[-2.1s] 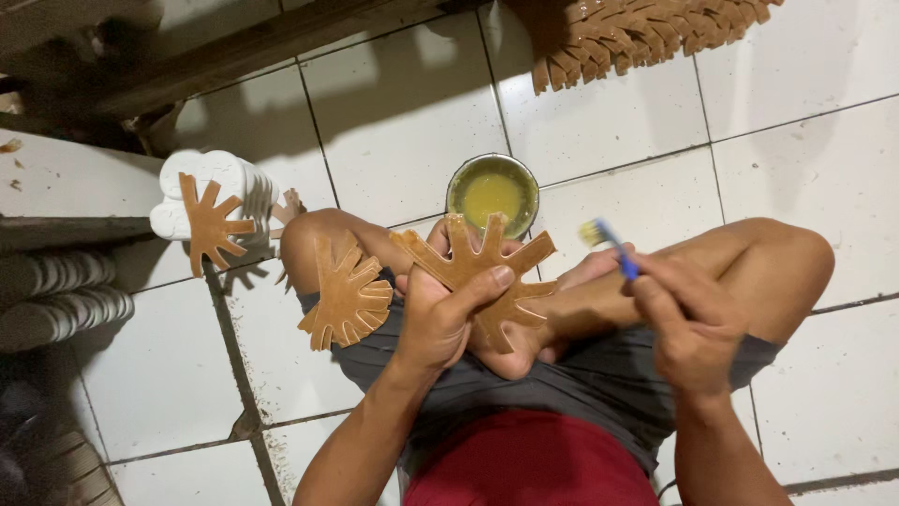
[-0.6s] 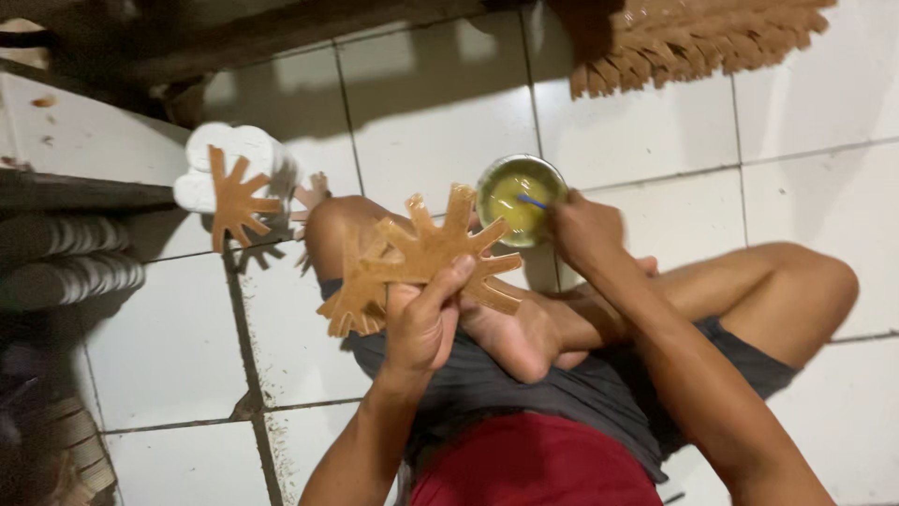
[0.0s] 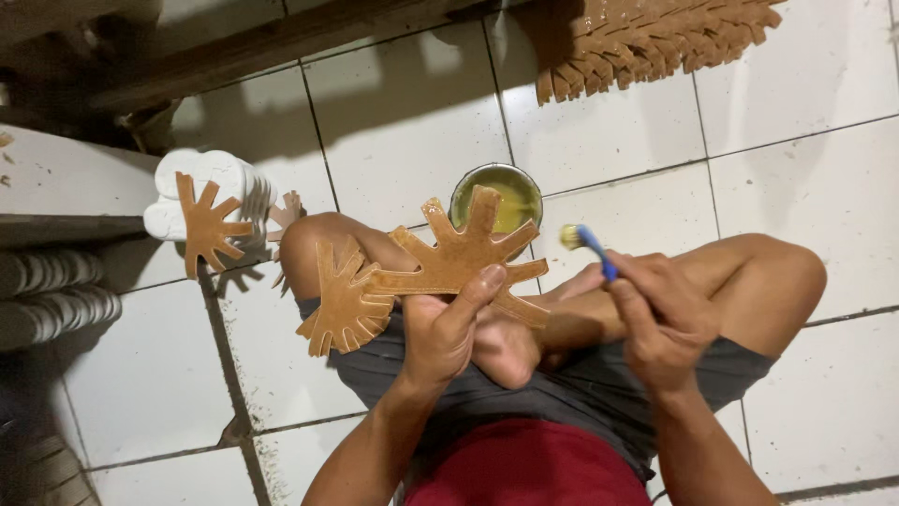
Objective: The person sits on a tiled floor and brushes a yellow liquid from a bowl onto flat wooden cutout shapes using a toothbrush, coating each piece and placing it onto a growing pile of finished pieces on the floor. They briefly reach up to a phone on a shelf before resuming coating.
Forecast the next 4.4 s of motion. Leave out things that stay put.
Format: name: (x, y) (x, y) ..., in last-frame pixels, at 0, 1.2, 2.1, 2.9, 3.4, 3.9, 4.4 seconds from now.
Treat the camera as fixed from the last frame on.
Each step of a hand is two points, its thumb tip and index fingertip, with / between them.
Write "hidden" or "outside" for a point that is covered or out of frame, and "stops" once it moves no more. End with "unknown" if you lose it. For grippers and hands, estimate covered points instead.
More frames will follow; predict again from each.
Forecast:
blue toothbrush: (600, 256) (577, 267) (590, 258) (570, 260) (665, 209) (592, 262) (601, 229)
brown fan-shaped cutout: (461, 259) (458, 253) (468, 245) (460, 244) (451, 240) (448, 231) (460, 225)
left hand: (492, 275)/(489, 245) (486, 262)/(475, 223) (487, 256)/(476, 218) (494, 267)/(498, 253) (488, 262)/(486, 239) (495, 237)/(500, 217) (496, 236)/(497, 212)
right hand: (620, 280)/(618, 255) (598, 289)/(591, 264) (577, 278)/(574, 264) (586, 276)/(580, 249) (661, 239)/(652, 216) (599, 280)/(596, 253) (619, 259)/(617, 231)

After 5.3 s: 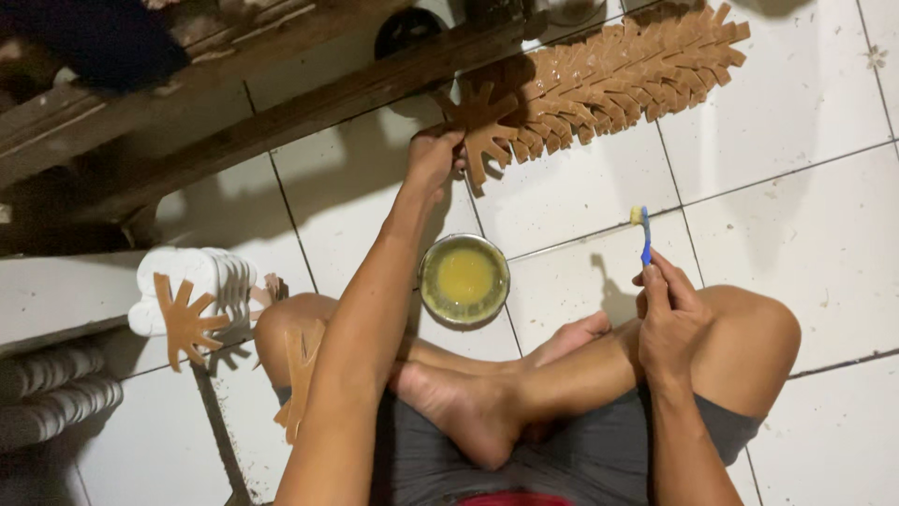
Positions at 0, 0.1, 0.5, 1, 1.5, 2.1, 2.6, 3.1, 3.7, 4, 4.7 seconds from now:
blue toothbrush: (648, 246) (646, 248) (642, 251) (635, 251) (627, 251) (616, 245) (568, 250) (513, 259) (541, 253) (535, 255) (585, 258)
brown fan-shaped cutout: (479, 124) (483, 114) (491, 112) stops
brown fan-shaped cutout: (299, 379) (299, 379) (299, 379) (299, 379) (299, 379) (299, 379) (299, 379) (299, 379) (299, 379) (299, 379) (346, 389)
brown fan-shaped cutout: (268, 294) (268, 294) (268, 294) (268, 294) (268, 294) (268, 294) (268, 294) (281, 290) (249, 328) (163, 308) (169, 305)
left hand: (463, 125)/(471, 137) (461, 123)/(468, 142) (471, 120)/(475, 131) (472, 116)/(474, 129) (420, 106)/(430, 103) (391, 248)/(390, 225) (312, 358)/(295, 342) (286, 335)/(268, 305) (273, 356)/(266, 340) (174, 329)/(131, 314) (334, 381)/(342, 359)
right hand: (650, 269)/(647, 255) (650, 271)/(647, 256) (645, 274)/(643, 259) (639, 275)/(635, 261) (634, 276)/(631, 262) (623, 266)/(622, 247) (581, 270)/(575, 253) (531, 276)/(526, 260) (556, 273)/(551, 258) (548, 271)/(542, 255) (596, 269)/(587, 251)

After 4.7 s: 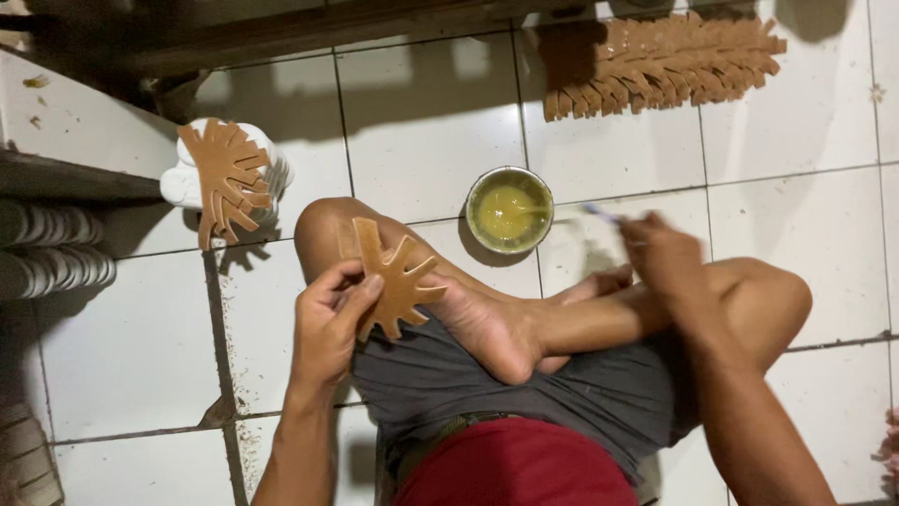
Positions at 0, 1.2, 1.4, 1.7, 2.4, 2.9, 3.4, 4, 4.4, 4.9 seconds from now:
blue toothbrush: (612, 221) (600, 271) (598, 232) (637, 256) (597, 238) (591, 278) (608, 246) (590, 268) (611, 279) (592, 254)
brown fan-shaped cutout: (391, 285) (521, 319) (522, 318) (521, 293) (524, 293) (515, 293) (512, 288) (501, 279) (500, 276) (481, 266)
left hand: (374, 281)/(380, 265) (514, 301)/(528, 255) (514, 299)/(525, 251) (514, 288)/(525, 254) (511, 286)/(522, 251) (527, 296)/(540, 268) (512, 290)/(525, 257) (513, 284)/(500, 247) (513, 283)/(498, 246) (488, 274)/(482, 232)
right hand: (621, 232)/(615, 214) (611, 292)/(609, 267) (620, 262)/(614, 236) (650, 281)/(647, 256) (617, 263)/(611, 238) (616, 297)/(608, 273) (631, 268)/(623, 242) (613, 292)/(609, 267) (623, 297)/(619, 270) (605, 275)/(601, 252)

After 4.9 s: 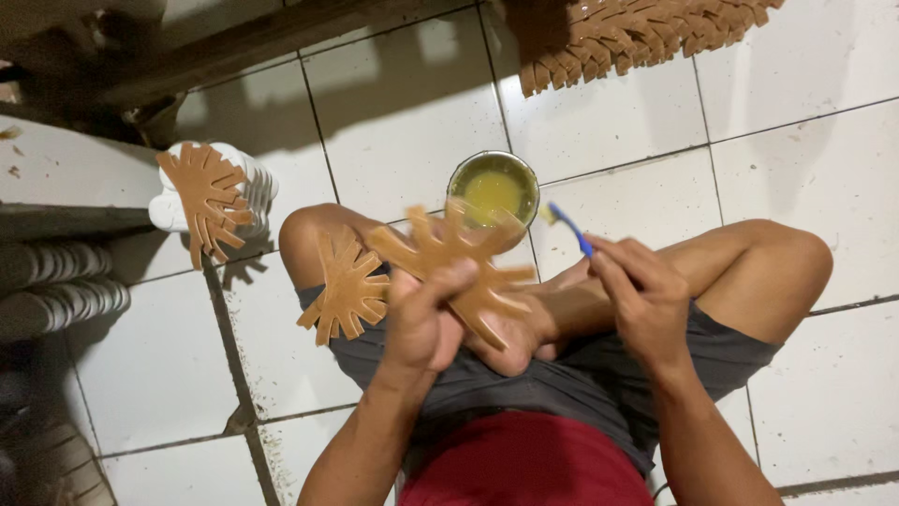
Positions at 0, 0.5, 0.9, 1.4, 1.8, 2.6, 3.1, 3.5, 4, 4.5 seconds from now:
blue toothbrush: (579, 236) (526, 204) (653, 226) (564, 254) (573, 230) (572, 255) (602, 215) (580, 232) (554, 256) (609, 210)
brown fan-shaped cutout: (452, 264) (386, 264) (425, 252) (440, 256) (447, 256) (436, 241) (431, 238) (422, 229) (421, 219) (424, 216)
left hand: (463, 271)/(457, 226) (422, 268)/(423, 228) (455, 248)/(450, 206) (466, 252)/(463, 211) (465, 251)/(467, 212) (463, 240)/(454, 195) (456, 239)/(456, 202) (466, 239)/(473, 223) (462, 225)/(474, 207) (467, 225)/(476, 211)
right hand: (595, 257)/(588, 233) (542, 223)/(539, 210) (674, 248)/(666, 235) (583, 268)/(575, 244) (603, 250)/(590, 230) (584, 275)/(578, 250) (609, 248)/(598, 226) (587, 267)/(583, 234) (577, 272)/(570, 247) (621, 234)/(614, 212)

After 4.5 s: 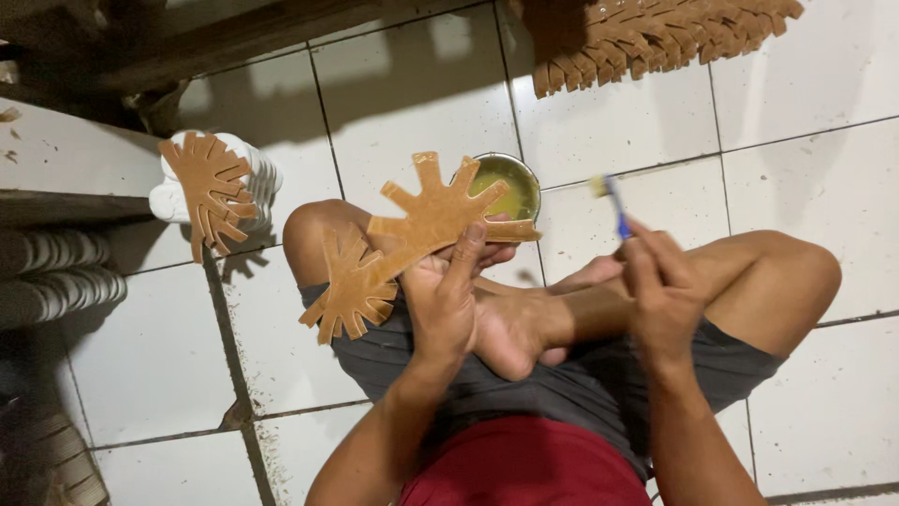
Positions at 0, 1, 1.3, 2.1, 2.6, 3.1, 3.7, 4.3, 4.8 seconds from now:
blue toothbrush: (620, 216) (633, 191) (627, 196) (624, 191) (502, 205) (685, 181) (609, 255) (606, 267) (621, 256)
brown fan-shaped cutout: (440, 219) (520, 45) (522, 46) (532, 36) stops
brown fan-shaped cutout: (204, 179) (204, 179) (204, 179) (204, 179) (210, 170) (138, 178) (511, 310) (512, 326) (514, 291)
left hand: (478, 228)/(486, 213) (491, 58)/(495, 62) (492, 54)/(491, 56) (478, 93)/(475, 80) (227, 193)/(179, 175) (183, 193)/(166, 179) (501, 289)/(512, 244) (510, 301)/(525, 252) (511, 285)/(524, 251)
right hand: (631, 240)/(624, 218) (637, 215)/(635, 200) (632, 219)/(628, 205) (629, 212)/(628, 195) (517, 217)/(516, 210) (703, 199)/(697, 185) (630, 283)/(628, 255) (618, 284)/(610, 258) (646, 281)/(640, 251)

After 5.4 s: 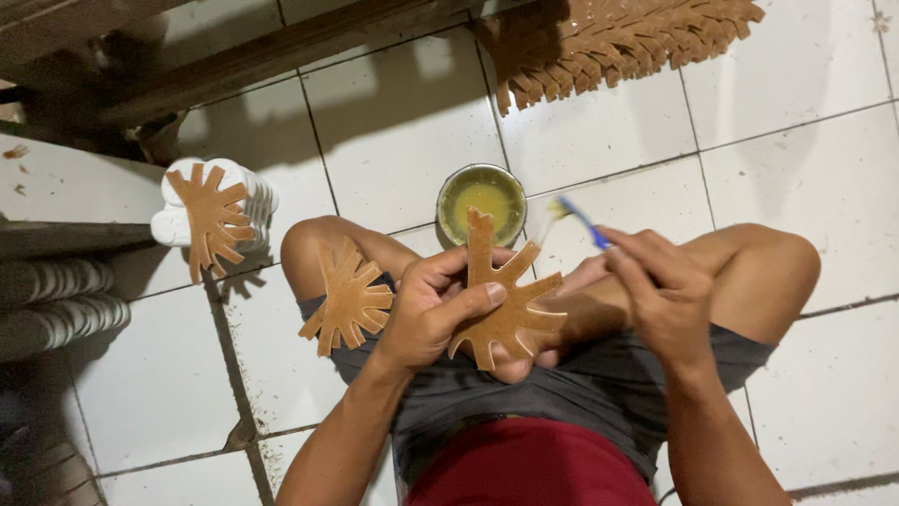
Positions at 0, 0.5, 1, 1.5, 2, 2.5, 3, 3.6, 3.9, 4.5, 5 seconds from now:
blue toothbrush: (591, 231) (604, 222) (588, 263) (558, 221) (532, 213) (602, 250) (578, 249) (656, 234) (561, 255) (593, 220) (651, 233)
brown fan-shaped cutout: (501, 301) (476, 277) (486, 290) (451, 269) (415, 270) (467, 263) (465, 264) (450, 258) (459, 256) (458, 252) (441, 238)
left hand: (494, 291)/(510, 260) (471, 285)/(476, 241) (497, 289)/(516, 256) (455, 281)/(462, 242) (445, 276)/(448, 251) (494, 274)/(500, 245) (488, 275)/(496, 242) (478, 261)/(478, 230) (489, 259)/(483, 224) (487, 246)/(488, 228) (474, 247)/(471, 224)
right hand: (617, 256)/(609, 228) (620, 247)/(615, 216) (602, 277)/(591, 252) (575, 246)/(566, 224) (551, 236)/(545, 220) (622, 270)/(617, 244) (597, 271)/(588, 248) (658, 259)/(650, 234) (585, 279)/(579, 253) (608, 253)/(604, 229) (652, 250)/(638, 225)

